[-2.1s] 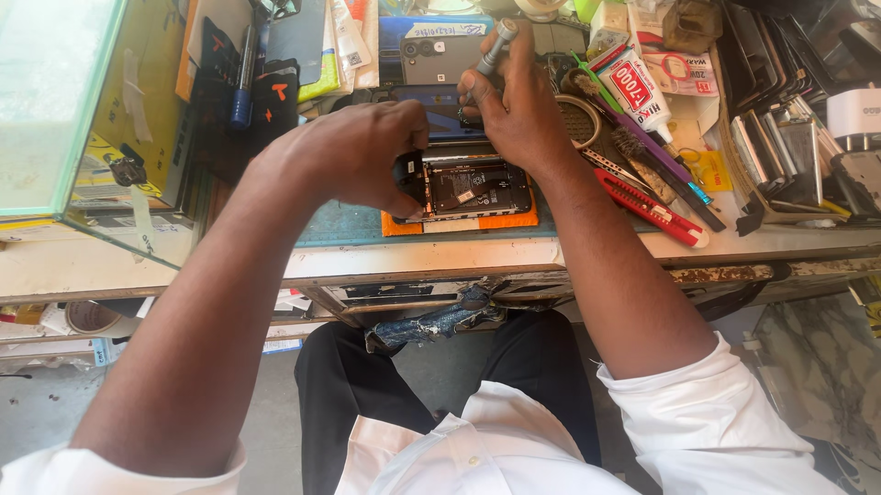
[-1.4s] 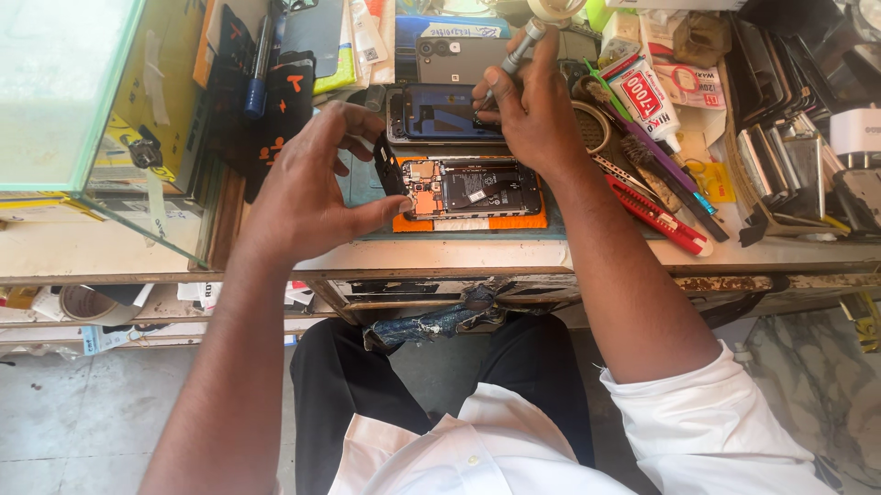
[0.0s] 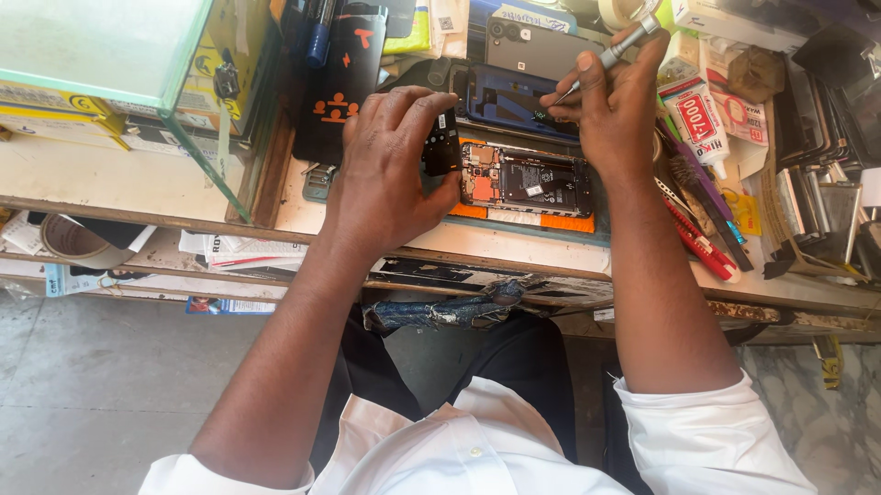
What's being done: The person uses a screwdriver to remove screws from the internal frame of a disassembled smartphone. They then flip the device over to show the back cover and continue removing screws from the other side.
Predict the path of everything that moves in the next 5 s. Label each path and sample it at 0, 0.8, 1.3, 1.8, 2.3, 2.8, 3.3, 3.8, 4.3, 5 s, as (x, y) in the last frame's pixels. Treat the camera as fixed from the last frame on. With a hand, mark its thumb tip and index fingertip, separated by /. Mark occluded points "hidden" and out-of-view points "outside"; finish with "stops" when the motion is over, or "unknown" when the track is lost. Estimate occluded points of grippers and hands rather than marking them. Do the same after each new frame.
gray precision screwdriver: (607, 58) (406, 195) (224, 334) outside outside outside outside outside outside outside
left hand: (455, 167)/(456, 78) (250, 277)/(244, 182) (101, 361)/(95, 275) outside outside outside outside outside outside outside
right hand: (565, 1)/outside (383, 201)/(357, 200) (183, 358)/(188, 332) outside outside outside outside outside outside outside

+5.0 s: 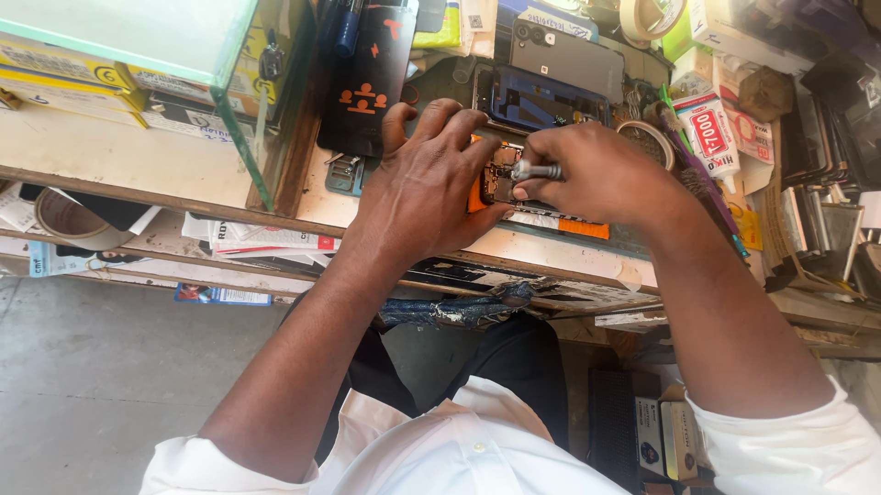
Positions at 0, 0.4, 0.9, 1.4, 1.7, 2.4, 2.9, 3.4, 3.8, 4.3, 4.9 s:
gray precision screwdriver: (537, 172) (570, 127) (563, 114) (530, 134) (527, 143) (571, 148) (587, 147) (667, 189) (631, 251) (642, 257) (633, 263)
left hand: (510, 212)/(492, 146) (521, 198)/(508, 146) (515, 195)/(502, 137) (501, 212)/(484, 157) (500, 229)/(484, 169) (546, 261)/(547, 210) (574, 255)/(579, 201) (587, 218)/(594, 163) (596, 181)/(606, 135) (614, 181)/(605, 139) (600, 177)/(597, 146)
right hand: (521, 194)/(538, 174) (540, 154)/(544, 149) (535, 147)/(539, 141) (524, 166)/(537, 154) (524, 177)/(529, 169) (553, 174)/(558, 169) (575, 171)/(583, 157) (641, 192)/(638, 174) (631, 249)/(623, 212) (636, 242)/(642, 204) (633, 259)/(638, 205)

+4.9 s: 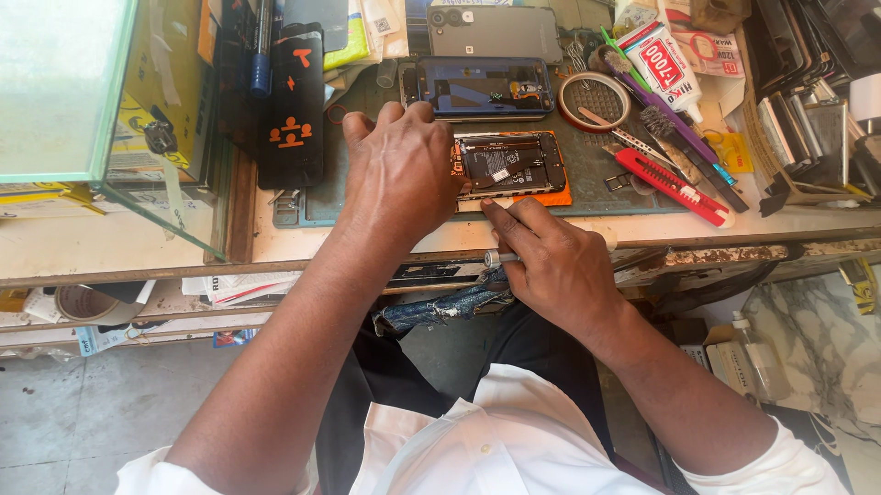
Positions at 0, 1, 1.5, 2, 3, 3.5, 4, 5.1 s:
gray precision screwdriver: (501, 258) (478, 313) (454, 378) (458, 368) (414, 404) (403, 418) (360, 484) outside
left hand: (452, 180)/(440, 152) (433, 221)/(416, 188) (410, 276)/(388, 237) (412, 269)/(393, 229) (365, 303)/(344, 263) (351, 318)/(330, 276) (300, 374)/(283, 323) (117, 423)/(109, 350)
right hand: (506, 252)/(485, 203) (488, 309)/(465, 248) (467, 364)/(441, 302) (479, 361)/(451, 292) (439, 397)/(407, 329) (422, 414)/(390, 345) (369, 459)/(332, 412) outside

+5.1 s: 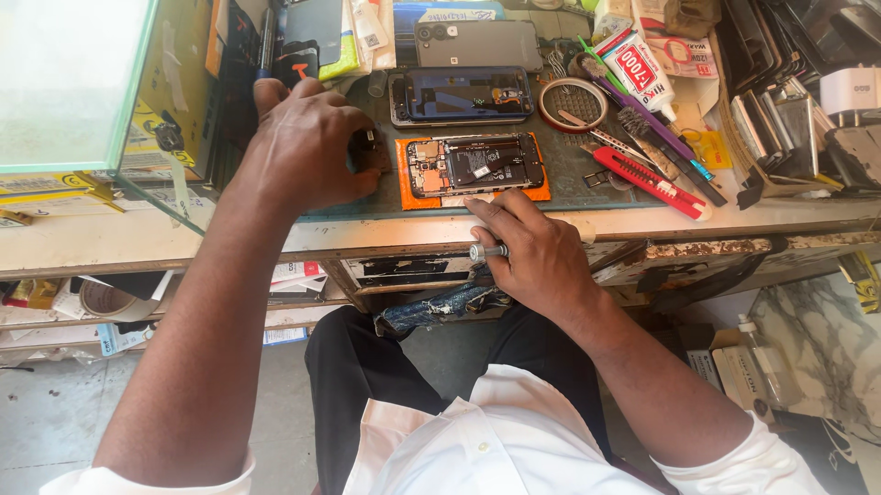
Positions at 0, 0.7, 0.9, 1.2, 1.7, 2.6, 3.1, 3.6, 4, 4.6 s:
gray precision screwdriver: (487, 252) (506, 265) (506, 266) (496, 276) (484, 291) (465, 306) (445, 333) (434, 270) (423, 249) (438, 255)
black plastic motherboard cover: (365, 147) (435, 170) (440, 172) (431, 180) (422, 192) (402, 204) (382, 224) (371, 258) (378, 271) (394, 272)
left hand: (365, 181)/(359, 141) (437, 187)/(439, 152) (442, 193)/(446, 154) (437, 202)/(438, 162) (421, 217)/(425, 176) (405, 231)/(408, 187) (390, 245)/(385, 210) (374, 293)/(376, 243) (390, 305)/(394, 253) (389, 297)/(377, 266)
right hand: (477, 235)/(469, 200) (493, 240)/(487, 211) (492, 243)/(489, 213) (483, 250)/(482, 220) (467, 265)/(463, 235) (450, 279)/(446, 246) (429, 304)/(427, 268) (425, 272)/(408, 252) (401, 281)/(396, 216) (419, 294)/(402, 250)

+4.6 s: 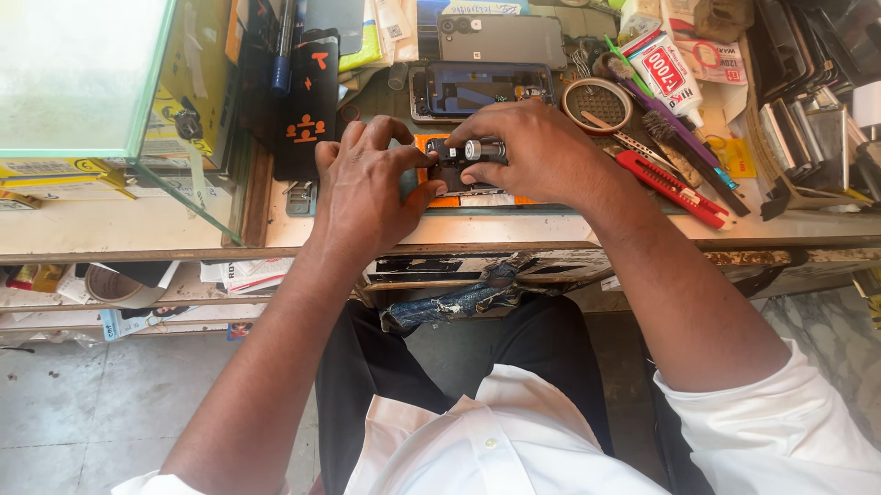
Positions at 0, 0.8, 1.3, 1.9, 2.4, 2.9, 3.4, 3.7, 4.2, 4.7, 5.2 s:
gray precision screwdriver: (485, 150) (499, 141) (500, 138) (492, 140) (494, 132) (503, 152) (491, 140) (500, 115) (499, 124) (510, 111) (517, 105)
black plastic motherboard cover: (446, 165) (464, 163) (464, 163) (464, 160) (473, 149) (468, 144) (464, 140) (473, 137) (475, 142) (471, 135) (481, 135)
left hand: (441, 186)/(430, 161) (456, 192)/(447, 156) (448, 165)/(447, 152) (447, 160)/(438, 157) (463, 171)/(443, 155) (459, 159)/(453, 167) (469, 158)/(458, 130) (473, 152)/(451, 132) (475, 159)/(456, 138) (472, 155)/(460, 119) (468, 150)/(457, 143)
right hand: (466, 184)/(454, 144) (482, 180)/(472, 140) (481, 177)/(474, 137) (478, 181)/(480, 128) (490, 167)/(482, 121) (504, 163)/(497, 144) (494, 160)/(497, 138) (493, 154)/(491, 111) (495, 157)/(501, 117) (490, 160)/(496, 82) (493, 154)/(499, 71)

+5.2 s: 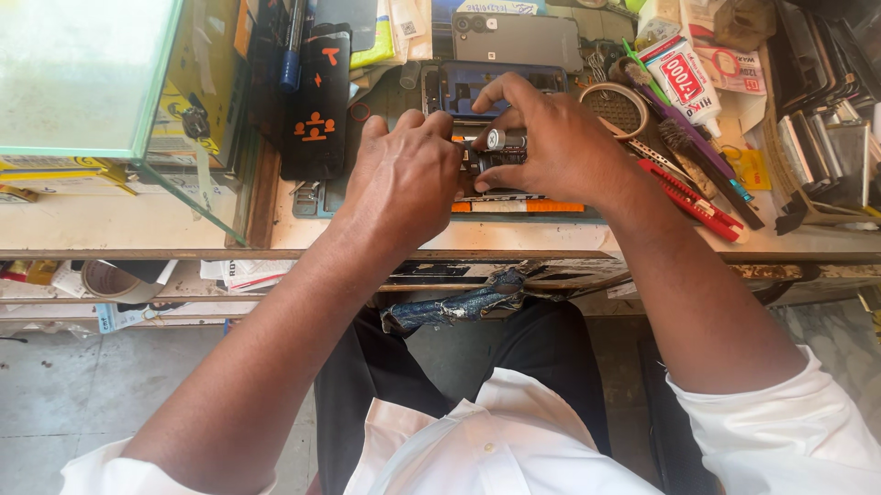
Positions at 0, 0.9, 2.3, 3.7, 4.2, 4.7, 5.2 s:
gray precision screwdriver: (507, 139) (498, 168) (553, 39) (526, 47) (523, 51) (497, 60) (500, 61)
left hand: (453, 183)/(442, 175) (447, 193)/(456, 169) (431, 175)/(438, 173) (445, 193)/(458, 162) (451, 191)/(465, 158) stops
right hand: (480, 189)/(489, 103) (502, 168)/(477, 121) (537, 59)/(535, 31) (511, 62)/outside (505, 68)/outside (473, 82)/outside (475, 83)/outside

